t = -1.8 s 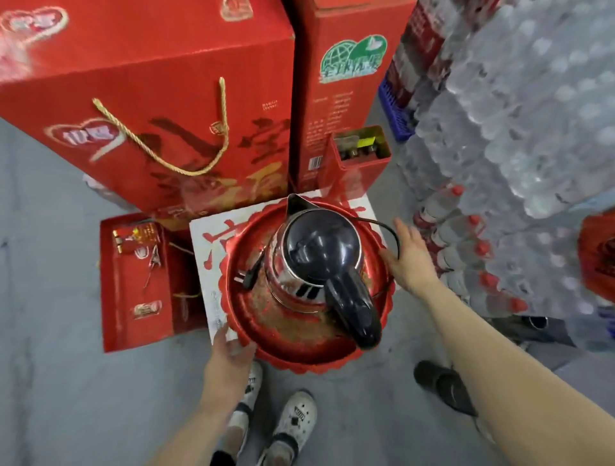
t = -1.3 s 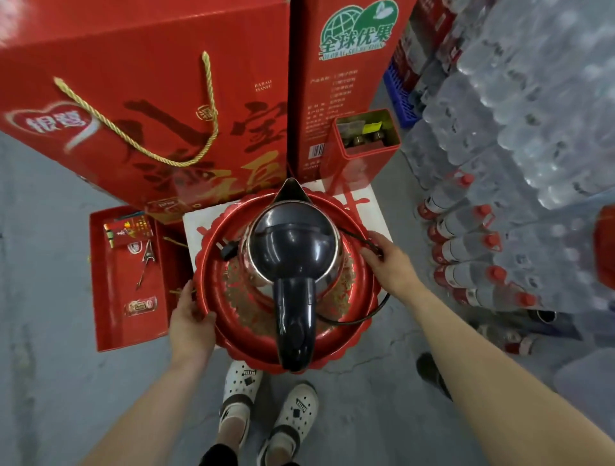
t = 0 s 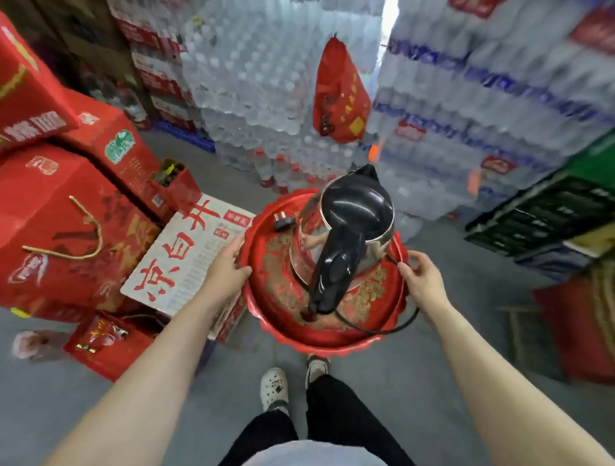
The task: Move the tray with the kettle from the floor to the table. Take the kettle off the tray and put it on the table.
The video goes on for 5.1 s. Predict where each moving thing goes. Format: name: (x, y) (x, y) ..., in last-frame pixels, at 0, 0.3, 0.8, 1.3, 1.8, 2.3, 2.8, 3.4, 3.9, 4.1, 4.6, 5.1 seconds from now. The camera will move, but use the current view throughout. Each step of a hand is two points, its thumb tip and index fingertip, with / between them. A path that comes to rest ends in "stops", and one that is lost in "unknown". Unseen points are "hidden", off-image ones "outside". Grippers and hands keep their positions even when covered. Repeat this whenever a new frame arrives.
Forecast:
red round tray: (323, 274) (419, 304) outside outside outside outside outside outside outside outside stops
steel kettle with black handle: (341, 235) (452, 269) outside outside outside outside outside outside outside outside outside outside
left hand: (250, 274)/(253, 232) (345, 273)/(357, 233) (569, 306)/(589, 277) outside outside outside outside outside outside outside outside outside
right hand: (400, 265)/(402, 256) (500, 324)/(504, 316) outside outside outside outside outside outside outside outside outside outside

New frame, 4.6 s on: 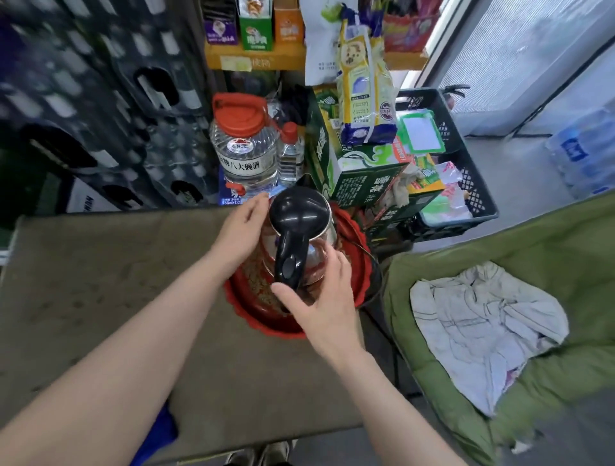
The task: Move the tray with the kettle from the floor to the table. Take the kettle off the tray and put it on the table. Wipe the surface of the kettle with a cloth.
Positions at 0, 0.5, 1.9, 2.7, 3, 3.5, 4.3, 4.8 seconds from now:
steel kettle with black handle: (300, 235) (300, 237) (24, 288) (61, 257) stops
blue cloth: (157, 434) (157, 434) (157, 434) (150, 392) (90, 410) (2, 403) outside outside
left hand: (268, 197)/(268, 195) (270, 226)/(260, 201) outside (2, 282)/outside (20, 375)/(41, 341) outside outside outside
right hand: (279, 283)/(322, 244) (361, 255)/(361, 225) (75, 298)/(84, 271) (123, 397)/(151, 389) (80, 392)/(67, 396) outside outside outside

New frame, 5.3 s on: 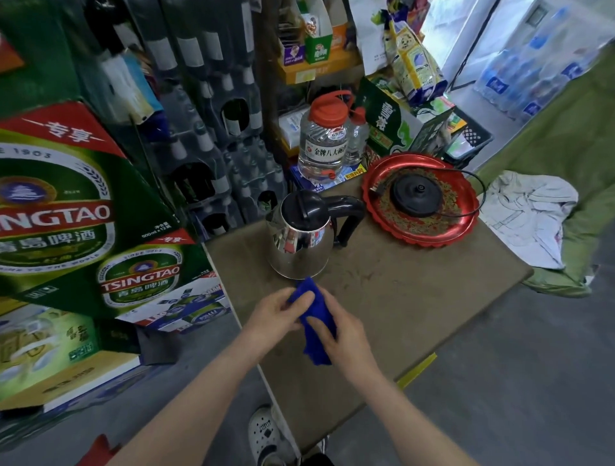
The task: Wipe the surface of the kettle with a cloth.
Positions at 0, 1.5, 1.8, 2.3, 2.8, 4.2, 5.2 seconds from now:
steel kettle with black handle: (301, 235) (300, 240) (298, 239) (295, 234) (295, 230) (285, 250) (291, 222)
blue cloth: (313, 319) (311, 279) (312, 257) (306, 253) (303, 252) (318, 244) (309, 231)
left hand: (316, 294)/(318, 296) (304, 247)/(295, 195) (303, 246)/(294, 195) (300, 242)/(281, 194) (298, 240)/(280, 193) (273, 193)/(256, 200) (285, 236)/(263, 199)
right hand: (308, 317)/(311, 283) (323, 273)/(322, 260) (321, 251)/(334, 234) (316, 242)/(327, 222) (310, 253)/(326, 233) (329, 247)/(320, 222) (326, 217)/(331, 206)

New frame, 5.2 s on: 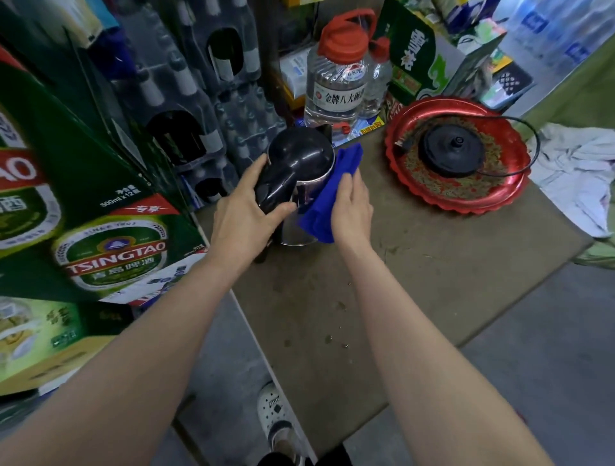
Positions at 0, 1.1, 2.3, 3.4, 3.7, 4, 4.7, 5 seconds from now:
steel kettle with black handle: (301, 184) (303, 183) (314, 163) (356, 41) (489, 42) (537, 47) (500, 19) (428, 41)
blue cloth: (330, 194) (323, 216) (324, 103) (392, 107) outside outside outside outside
left hand: (294, 203)/(263, 152) (295, 204)/(264, 153) (244, 81)/(244, 112) outside outside outside outside outside
right hand: (348, 177)/(353, 163) (334, 190)/(343, 182) (311, 141)/(293, 88) (324, 201)/(280, 133) outside outside outside (446, 19)/outside

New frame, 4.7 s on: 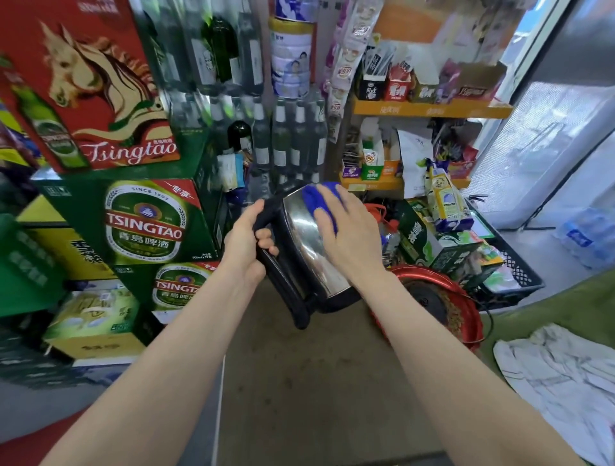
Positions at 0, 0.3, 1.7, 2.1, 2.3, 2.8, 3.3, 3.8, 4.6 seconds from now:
steel kettle with black handle: (320, 248) (306, 246) (299, 242) (315, 250) (309, 242) (314, 244) (332, 273) (336, 293) (329, 306)
blue cloth: (324, 202) (306, 223) (309, 226) (322, 192) (302, 236) (332, 200) (362, 280) (368, 288) (350, 298)
left hand: (264, 201)/(266, 216) (260, 205)/(263, 216) (245, 201)/(249, 213) (259, 198)/(259, 214) (257, 195)/(260, 208) (276, 195)/(275, 207) (302, 243)/(297, 252) (317, 301)/(323, 272) (307, 282)/(317, 259)
right hand: (322, 209)/(322, 187) (311, 242)/(302, 218) (311, 240)/(305, 217) (334, 188)/(327, 172) (287, 261)/(280, 238) (326, 217)/(330, 194) (366, 254)/(350, 267) (381, 274)/(361, 280) (353, 283)/(345, 287)

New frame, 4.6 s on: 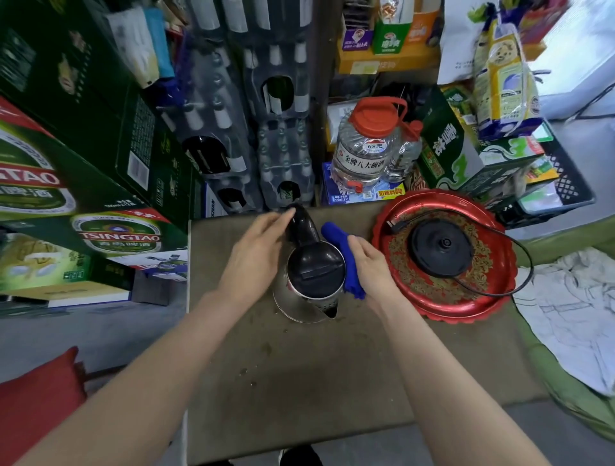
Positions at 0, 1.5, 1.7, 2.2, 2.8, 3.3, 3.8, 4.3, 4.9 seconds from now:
steel kettle with black handle: (310, 279) (270, 271) (279, 248) (305, 240) (300, 219) (296, 221) (251, 238) (266, 242) (278, 260)
blue cloth: (344, 258) (170, 232) (239, 223) (243, 123) (274, 134) (269, 118) (222, 90) (246, 94) (230, 133)
left hand: (279, 243)/(292, 207) (182, 265)/(152, 226) (263, 247)/(237, 198) (268, 187)/(268, 78) (321, 194)/(294, 106) (310, 186)/(288, 82) (293, 147)/(245, 34) (265, 123)/(245, 54) (206, 70)/(225, 112)
right hand: (350, 237)/(337, 240) (278, 250)/(295, 221) (300, 207)/(317, 204) (346, 144)/(415, 81) (363, 96)/(401, 73) (376, 81)/(414, 60) (424, 69)/(423, 125) (445, 121)/(428, 155) (463, 134)/(448, 177)

